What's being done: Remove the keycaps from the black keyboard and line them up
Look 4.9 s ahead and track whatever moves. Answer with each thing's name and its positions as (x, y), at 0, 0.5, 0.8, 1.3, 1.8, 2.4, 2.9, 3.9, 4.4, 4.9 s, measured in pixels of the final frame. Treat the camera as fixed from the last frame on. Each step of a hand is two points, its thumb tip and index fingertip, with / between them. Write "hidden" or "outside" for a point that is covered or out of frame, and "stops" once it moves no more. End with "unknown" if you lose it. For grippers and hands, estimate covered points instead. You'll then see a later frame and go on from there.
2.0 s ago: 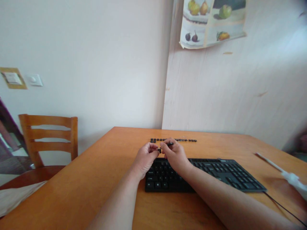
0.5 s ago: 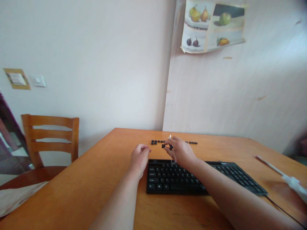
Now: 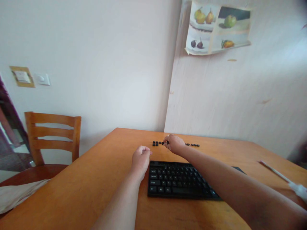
wire keycap puller with black grip: (168, 142) (164, 144) (164, 144) (164, 144) (163, 144) (177, 135) (175, 152) (168, 158) (172, 157) (177, 152)
left hand: (150, 152)/(150, 152) (150, 153)/(151, 153) (150, 153)/(151, 153) (150, 153)/(151, 153) (150, 153)/(151, 153) (150, 154)/(151, 153) (151, 153)/(152, 154) (152, 154)/(153, 155) (159, 159)/(159, 160) (159, 158)/(160, 157)
right hand: (165, 144)/(165, 144) (162, 145)/(161, 144) (162, 145)/(162, 144) (162, 145)/(162, 144) (162, 145)/(162, 144) (171, 137)/(172, 138) (166, 150)/(171, 158) (162, 158)/(167, 164) (165, 157)/(169, 164) (169, 148)/(173, 156)

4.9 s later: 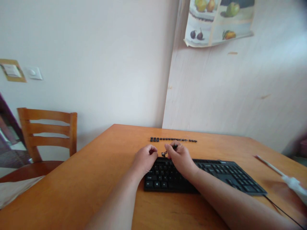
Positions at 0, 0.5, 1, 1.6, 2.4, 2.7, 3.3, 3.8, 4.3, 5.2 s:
wire keycap puller with black grip: (174, 148) (173, 147) (172, 149) (169, 153) (166, 140) (164, 141) (164, 141) (163, 141) (163, 141) (178, 143)
black keycap: (163, 155) (162, 151) (160, 151) (161, 150) (162, 140) stops
left hand: (156, 153)/(157, 153) (163, 151)/(161, 149) (161, 152)/(158, 146) (161, 152)/(159, 146) (146, 149)/(147, 149) stops
right hand: (166, 144)/(169, 152) (165, 144)/(166, 150) (164, 147)/(162, 146) (163, 153)/(163, 150) (164, 141)/(164, 141) (163, 141)/(163, 141) (162, 141)/(163, 141) (162, 141)/(163, 141) (162, 141)/(162, 141) (168, 145)/(172, 150)

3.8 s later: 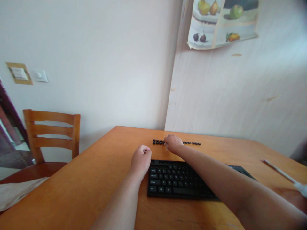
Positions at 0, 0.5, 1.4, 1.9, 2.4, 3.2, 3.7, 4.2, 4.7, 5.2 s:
wire keycap puller with black grip: (166, 144) (166, 144) (183, 146) (179, 156) (176, 158) (177, 155) (180, 154) (182, 150) (179, 152) (178, 155)
black keycap: hidden hidden hidden hidden hidden hidden (171, 165) (169, 155) (166, 154) (165, 155)
left hand: (151, 152)/(150, 152) (150, 152)/(150, 152) (150, 151)/(151, 152) (151, 152)/(152, 153) (152, 152)/(152, 154) (159, 156)/(160, 157) (161, 161)/(163, 160) (168, 158)/(169, 153) (168, 155)/(167, 154) (167, 157)/(165, 154)
right hand: (165, 143)/(166, 144) (165, 143)/(165, 144) (172, 148)/(176, 153) (171, 159)/(174, 162) (171, 161)/(172, 164) (171, 157)/(174, 162) (174, 154)/(177, 160) (175, 147)/(175, 152) (171, 151)/(169, 154) (172, 154)/(168, 149)

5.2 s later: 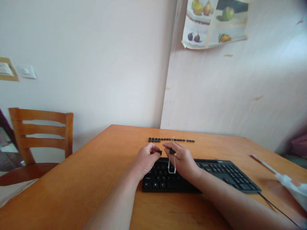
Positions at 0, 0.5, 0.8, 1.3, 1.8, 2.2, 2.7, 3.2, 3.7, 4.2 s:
wire keycap puller with black grip: (172, 151) (171, 153) (174, 141) (168, 139) (168, 139) (166, 140) (168, 140) (166, 140) (165, 140) (174, 134)
black keycap: (160, 152) (161, 151) (166, 142) (164, 142) stops
left hand: (161, 154)/(160, 151) (159, 151)/(158, 147) (145, 149)/(146, 148) (146, 150)/(147, 150) stops
right hand: (166, 150)/(162, 146) (165, 153)/(164, 150) (169, 144)/(169, 142) (166, 142)/(165, 141) (166, 142)/(165, 142) (164, 143)/(163, 142) (167, 142)/(165, 142) (164, 142)/(164, 142) (164, 142)/(163, 142) (167, 133)/(167, 137)

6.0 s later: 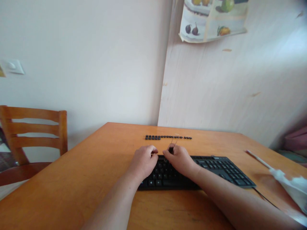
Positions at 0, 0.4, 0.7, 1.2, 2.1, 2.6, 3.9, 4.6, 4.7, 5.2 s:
wire keycap puller with black grip: (171, 150) (177, 146) (175, 146) (172, 152) (171, 153) (173, 136) (166, 138) (168, 135) (170, 133) (182, 140)
black keycap: hidden (167, 155) (163, 152) (160, 150) (161, 151) (167, 138) (162, 138) stops
left hand: (155, 155)/(158, 154) (156, 156)/(159, 156) (163, 155)/(164, 151) (160, 152)/(158, 144) (158, 151)/(158, 145) (141, 146)/(141, 145) (142, 147)/(142, 147) stops
right hand: (165, 152)/(168, 157) (170, 144)/(172, 150) (166, 144)/(169, 149) (165, 150)/(161, 148) (165, 153)/(164, 150) (170, 139)/(169, 138) (165, 140)/(164, 139) (164, 136)/(164, 134) (165, 134)/(165, 134) (173, 141)/(176, 143)

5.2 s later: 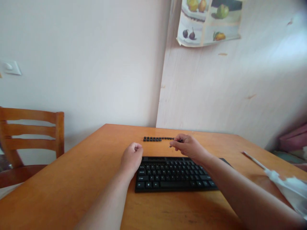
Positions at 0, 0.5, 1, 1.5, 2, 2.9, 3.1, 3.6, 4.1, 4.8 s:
wire keycap puller with black grip: (180, 141) (175, 150) (171, 153) (174, 152) (179, 147) (175, 150) (172, 155) (171, 157) (177, 144) (167, 138)
black keycap: hidden hidden hidden hidden (167, 153) (160, 153) (160, 153) (160, 154) (168, 143) (164, 140)
left hand: (142, 149)/(142, 149) (147, 151)/(148, 151) (150, 154)/(152, 154) (154, 158)/(157, 157) (158, 158)/(160, 155) (161, 155)/(159, 148) (161, 154)/(159, 147) (158, 153)/(158, 147) (146, 148)/(147, 146) (140, 148)/(141, 150)
right hand: (171, 143)/(173, 145) (166, 150)/(171, 156) (165, 153)/(169, 159) (169, 153)/(172, 159) (170, 144)/(173, 150) (167, 148)/(164, 146) (164, 156)/(163, 152) (164, 158)/(162, 154) (171, 146)/(170, 144) (167, 141)/(166, 140)

